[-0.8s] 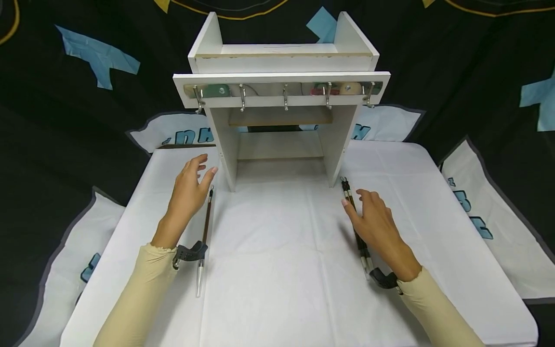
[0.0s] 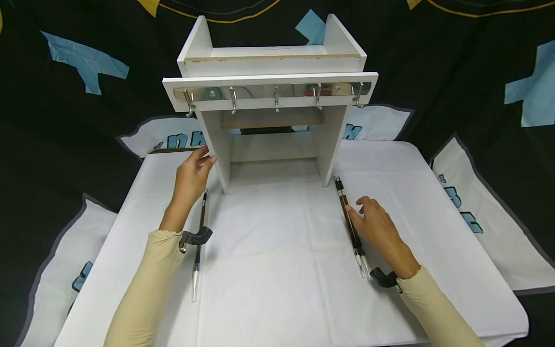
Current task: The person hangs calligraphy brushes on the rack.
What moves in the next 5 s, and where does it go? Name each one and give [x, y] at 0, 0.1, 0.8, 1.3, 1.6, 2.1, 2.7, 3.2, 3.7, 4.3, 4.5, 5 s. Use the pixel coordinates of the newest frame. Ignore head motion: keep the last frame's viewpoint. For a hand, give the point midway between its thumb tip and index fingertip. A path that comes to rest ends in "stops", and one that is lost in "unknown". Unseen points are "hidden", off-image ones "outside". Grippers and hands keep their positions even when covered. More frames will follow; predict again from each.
brown-handled calligraphy brush: [353, 227] [353, 227] [353, 227] [353, 227] [355, 226] [356, 227] [356, 228] [357, 228] [359, 224] [371, 205] [379, 192] [387, 176]
right hand: [345, 206] [345, 207] [345, 216] [344, 219] [345, 220] [346, 220] [346, 222] [347, 222] [350, 219] [363, 194] [371, 184] [380, 171]

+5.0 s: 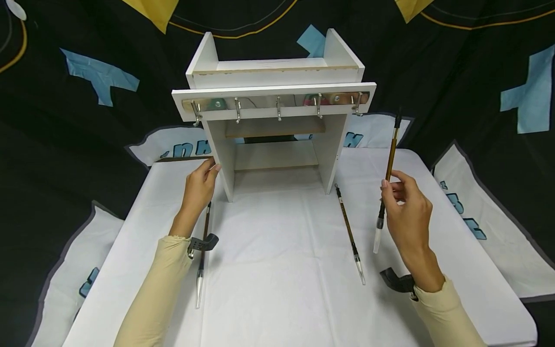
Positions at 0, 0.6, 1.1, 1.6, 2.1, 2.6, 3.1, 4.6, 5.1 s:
brown-handled calligraphy brush: [388, 181] [370, 181] [345, 185] [333, 190] [331, 190] [330, 188] [329, 187] [322, 183] [319, 175]
right hand: [380, 177] [363, 178] [337, 186] [325, 189] [323, 188] [322, 187] [321, 187] [314, 183] [311, 178]

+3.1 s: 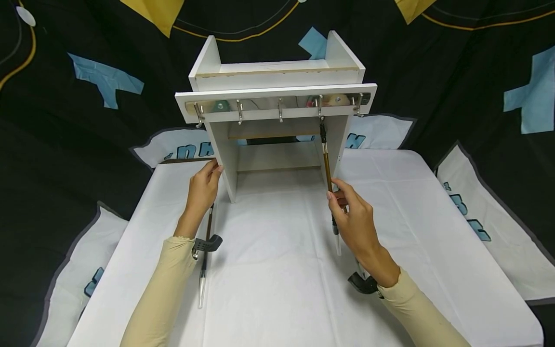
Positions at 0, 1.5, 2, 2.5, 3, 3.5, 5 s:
brown-handled calligraphy brush: [330, 188] [323, 184] [320, 176] [317, 167] [317, 163] stops
right hand: [322, 187] [316, 184] [313, 179] [309, 173] [307, 169] [307, 168] [340, 186]

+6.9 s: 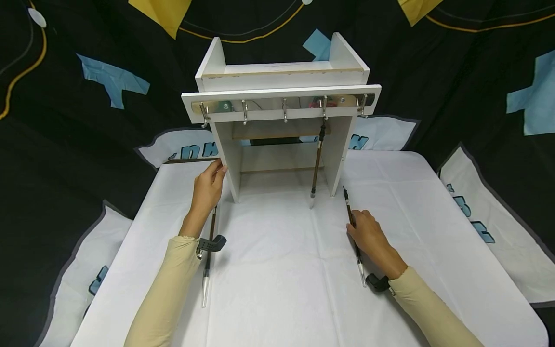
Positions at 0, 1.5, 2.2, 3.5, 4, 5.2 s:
brown-handled calligraphy brush: [355, 236] [357, 236] [364, 215] [340, 196] [317, 194] [298, 189]
right hand: [343, 219] [347, 219] [356, 195] [333, 187] [309, 185] [290, 180]

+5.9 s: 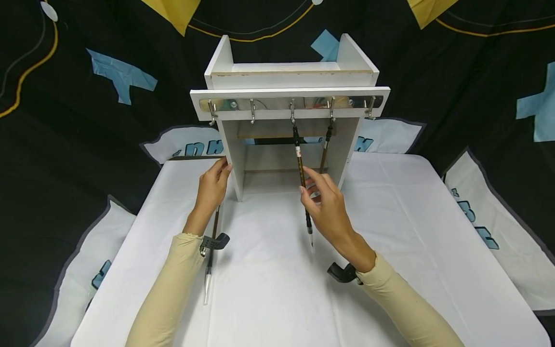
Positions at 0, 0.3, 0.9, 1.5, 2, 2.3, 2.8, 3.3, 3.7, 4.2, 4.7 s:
brown-handled calligraphy brush: [304, 188] [302, 188] [300, 181] [296, 174] [295, 170] [295, 168] stops
right hand: [295, 179] [294, 180] [293, 177] [289, 173] [288, 172] [287, 171] [286, 170] [286, 171] [287, 171] [291, 177] [331, 171]

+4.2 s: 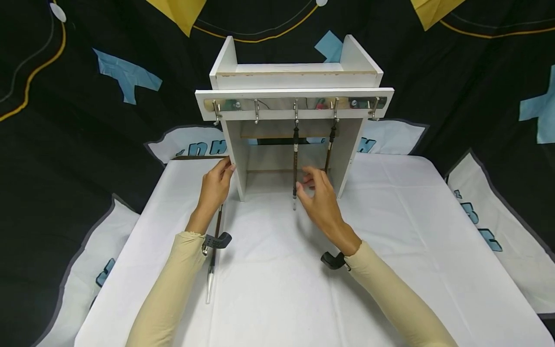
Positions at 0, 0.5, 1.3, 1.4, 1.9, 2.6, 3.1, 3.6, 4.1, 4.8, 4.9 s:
left hand: [229, 161] [228, 161] [228, 161] [228, 161] [229, 161] [229, 167] [219, 197] [211, 216] [215, 226] stops
right hand: [294, 177] [334, 171] [346, 159] stops

